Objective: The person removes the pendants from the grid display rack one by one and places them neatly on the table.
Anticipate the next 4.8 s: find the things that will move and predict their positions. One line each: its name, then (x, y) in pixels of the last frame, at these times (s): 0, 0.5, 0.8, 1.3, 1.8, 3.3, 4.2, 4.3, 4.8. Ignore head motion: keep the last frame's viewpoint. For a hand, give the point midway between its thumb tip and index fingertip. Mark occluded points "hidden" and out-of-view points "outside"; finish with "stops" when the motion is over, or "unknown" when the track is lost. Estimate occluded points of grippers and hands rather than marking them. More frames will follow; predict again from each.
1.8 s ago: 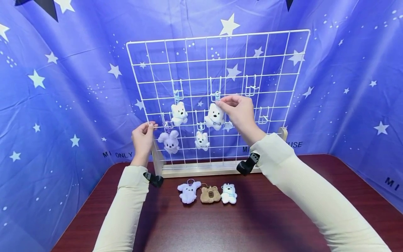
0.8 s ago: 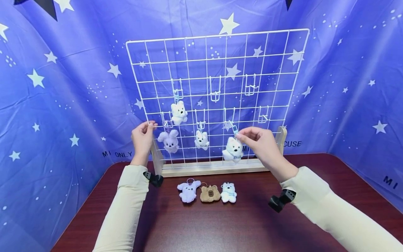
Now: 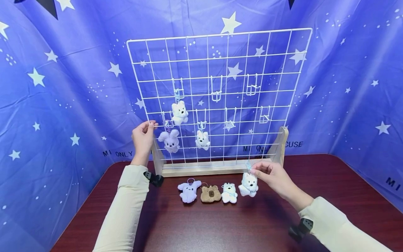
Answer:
white plush bear pendant: (249, 185) (249, 196) (249, 196) (247, 194) stops
white plush bear pendant: (202, 140) (202, 140) (202, 140) (202, 140) (202, 140) (202, 140) (202, 145) (202, 146) (209, 152)
right hand: (254, 173) (253, 185) (253, 184) (248, 181) (245, 179) (205, 127) (204, 132) (205, 133) (212, 139)

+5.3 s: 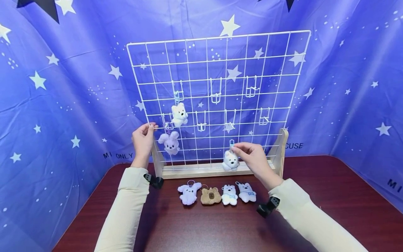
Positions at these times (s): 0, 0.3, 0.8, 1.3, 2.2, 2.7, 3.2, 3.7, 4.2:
white plush bear pendant: (230, 161) (245, 167) (263, 182) (269, 196) (264, 193) (264, 193) stops
right hand: (235, 149) (251, 155) (267, 171) (272, 182) (264, 180) (263, 182) (252, 162) (218, 146) (189, 117)

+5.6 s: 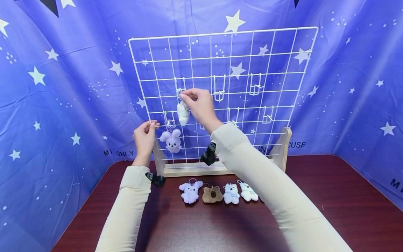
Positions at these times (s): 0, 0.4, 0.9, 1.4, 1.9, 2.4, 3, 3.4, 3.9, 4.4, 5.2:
white plush bear pendant: (183, 113) (184, 116) (187, 116) (212, 134) (242, 154) (272, 177) (290, 200) (286, 199) (284, 194) stops
right hand: (182, 94) (183, 96) (188, 95) (214, 116) (247, 140) (276, 164) (294, 186) (290, 183) (285, 178) (281, 179) (269, 169)

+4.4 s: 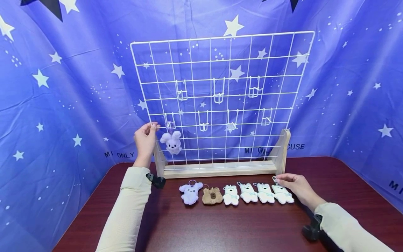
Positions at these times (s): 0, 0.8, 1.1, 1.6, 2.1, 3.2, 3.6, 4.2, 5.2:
purple plush bunny pendant: (173, 143) (173, 143) (173, 143) (173, 143) (173, 143) (168, 143) (170, 141) (176, 154) (192, 230)
right hand: (280, 180) (268, 170) (241, 163) (195, 145) (178, 127) (172, 128) (175, 126) (181, 137) (197, 210)

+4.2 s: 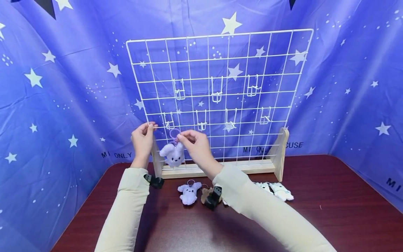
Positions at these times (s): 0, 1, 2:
purple plush bunny pendant: (174, 155) (191, 231) (191, 226)
right hand: (179, 137) (196, 210) (194, 203)

